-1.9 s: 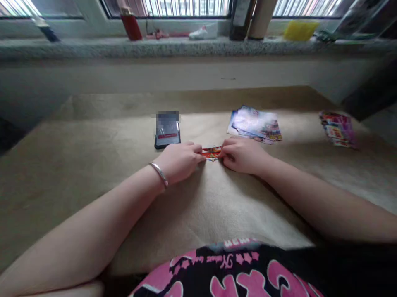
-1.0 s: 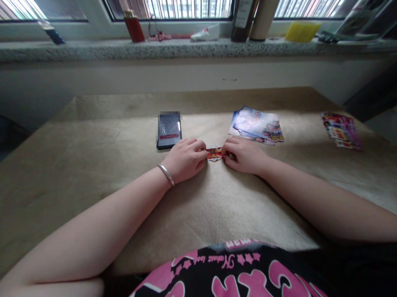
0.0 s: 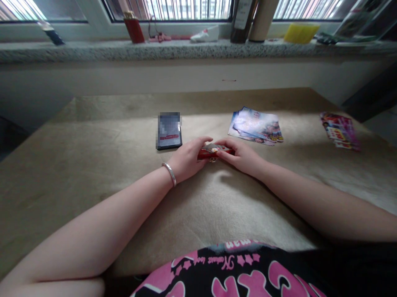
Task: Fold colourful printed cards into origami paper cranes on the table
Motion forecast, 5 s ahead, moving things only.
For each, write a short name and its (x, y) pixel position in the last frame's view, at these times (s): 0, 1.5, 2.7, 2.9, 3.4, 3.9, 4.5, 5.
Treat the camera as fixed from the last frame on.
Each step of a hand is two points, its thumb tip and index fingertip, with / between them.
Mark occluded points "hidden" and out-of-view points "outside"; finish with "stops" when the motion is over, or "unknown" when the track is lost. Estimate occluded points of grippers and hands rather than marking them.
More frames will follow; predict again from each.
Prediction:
left hand: (206, 159)/(211, 142) (209, 162)/(214, 162) (213, 162)/(209, 162) (213, 162)/(207, 163) (212, 161)/(206, 163) (212, 161)/(208, 162) (208, 161)/(208, 162) (209, 163)/(215, 161)
right hand: (217, 154)/(213, 148) (223, 163)/(218, 162) (219, 162)/(219, 162) (219, 163)/(220, 163) (218, 163)/(220, 164) (219, 162)/(218, 163) (220, 161)/(219, 161) (219, 158)/(219, 159)

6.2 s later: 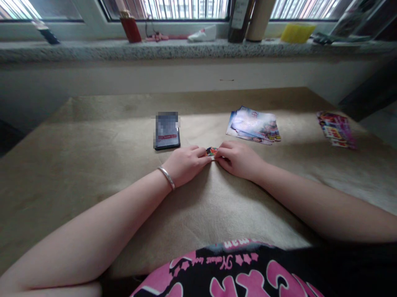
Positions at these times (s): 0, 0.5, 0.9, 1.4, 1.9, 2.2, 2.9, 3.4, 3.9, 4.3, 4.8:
folded red patterned paper: (212, 153) (211, 153) (212, 153) (213, 153) (213, 155) (214, 154) (214, 154) (212, 154) (215, 154) (215, 155) (217, 161)
left hand: (207, 163)/(210, 161) (207, 163)/(209, 161) (208, 165)/(212, 160) (206, 164)/(211, 160) (198, 163)/(207, 164) (198, 165)/(206, 164) (200, 166)/(201, 166) (203, 165)/(208, 162) (201, 165)/(208, 163) (208, 161)/(208, 160) (204, 158)/(208, 159)
right hand: (217, 158)/(217, 160) (218, 158)/(216, 160) (217, 158)/(216, 160) (219, 160)/(216, 162) (224, 161)/(223, 164) (227, 161)/(226, 164) (228, 161)/(224, 162) (222, 162)/(213, 162) (227, 158)/(224, 160) (224, 156)/(214, 154) (224, 157)/(216, 158)

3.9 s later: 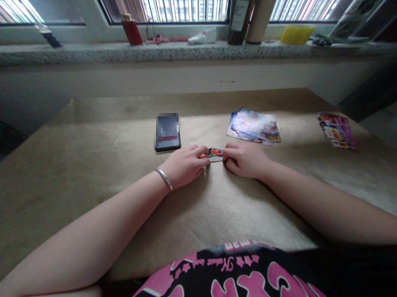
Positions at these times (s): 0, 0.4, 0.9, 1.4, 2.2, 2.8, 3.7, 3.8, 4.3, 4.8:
folded red patterned paper: (215, 155) (216, 156) (217, 162) (219, 162) (215, 165) (215, 163) (214, 161) stops
left hand: (202, 166)/(208, 164) (208, 162)/(209, 162) (205, 159)/(208, 160) (205, 162)/(207, 163) (211, 169)/(213, 160) (210, 175)/(213, 158) (209, 164)/(212, 159) stops
right hand: (228, 159)/(224, 162) (224, 157)/(214, 155) (224, 158)/(216, 159) (227, 159)/(214, 161) (222, 165)/(221, 165) (223, 164)/(218, 159) (219, 166)/(219, 161) (218, 167)/(217, 162) (218, 166)/(217, 163) (215, 166)/(218, 164)

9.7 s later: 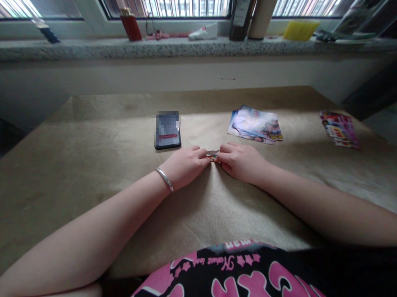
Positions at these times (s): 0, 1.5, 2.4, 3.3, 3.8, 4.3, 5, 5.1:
left hand: (206, 164)/(209, 163) (201, 164)/(208, 161) (201, 167)/(209, 166) (208, 162)/(207, 161) (208, 155)/(205, 155) stops
right hand: (221, 161)/(220, 163) (227, 160)/(223, 160) (227, 163)/(224, 164) (216, 161)/(215, 160) (214, 154)/(215, 155) (215, 151)/(214, 153) (215, 156)/(215, 153) (216, 157)/(215, 154)

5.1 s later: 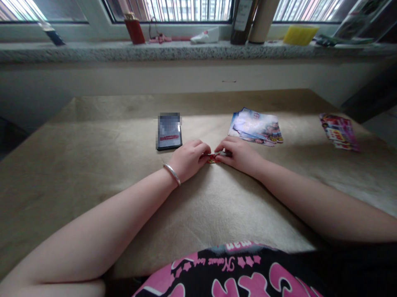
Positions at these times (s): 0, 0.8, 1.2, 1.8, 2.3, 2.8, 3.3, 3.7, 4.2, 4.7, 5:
left hand: (209, 157)/(208, 155) (211, 159)/(209, 159) (209, 159)/(205, 162) (208, 159)/(205, 162) (208, 159)/(204, 162) (206, 159)/(201, 161) (209, 160)/(205, 162) (205, 156)/(210, 157) (206, 157)/(207, 159) (206, 157)/(209, 157) (205, 157)/(212, 159)
right hand: (217, 158)/(216, 154) (215, 160)/(218, 158) (220, 159)/(221, 161) (221, 159)/(222, 160) (231, 159)/(231, 160) (233, 159)/(233, 160) (221, 159)/(222, 160) (222, 155)/(222, 153) (218, 157)/(219, 155) (220, 153)/(219, 154) (220, 154)/(219, 156)

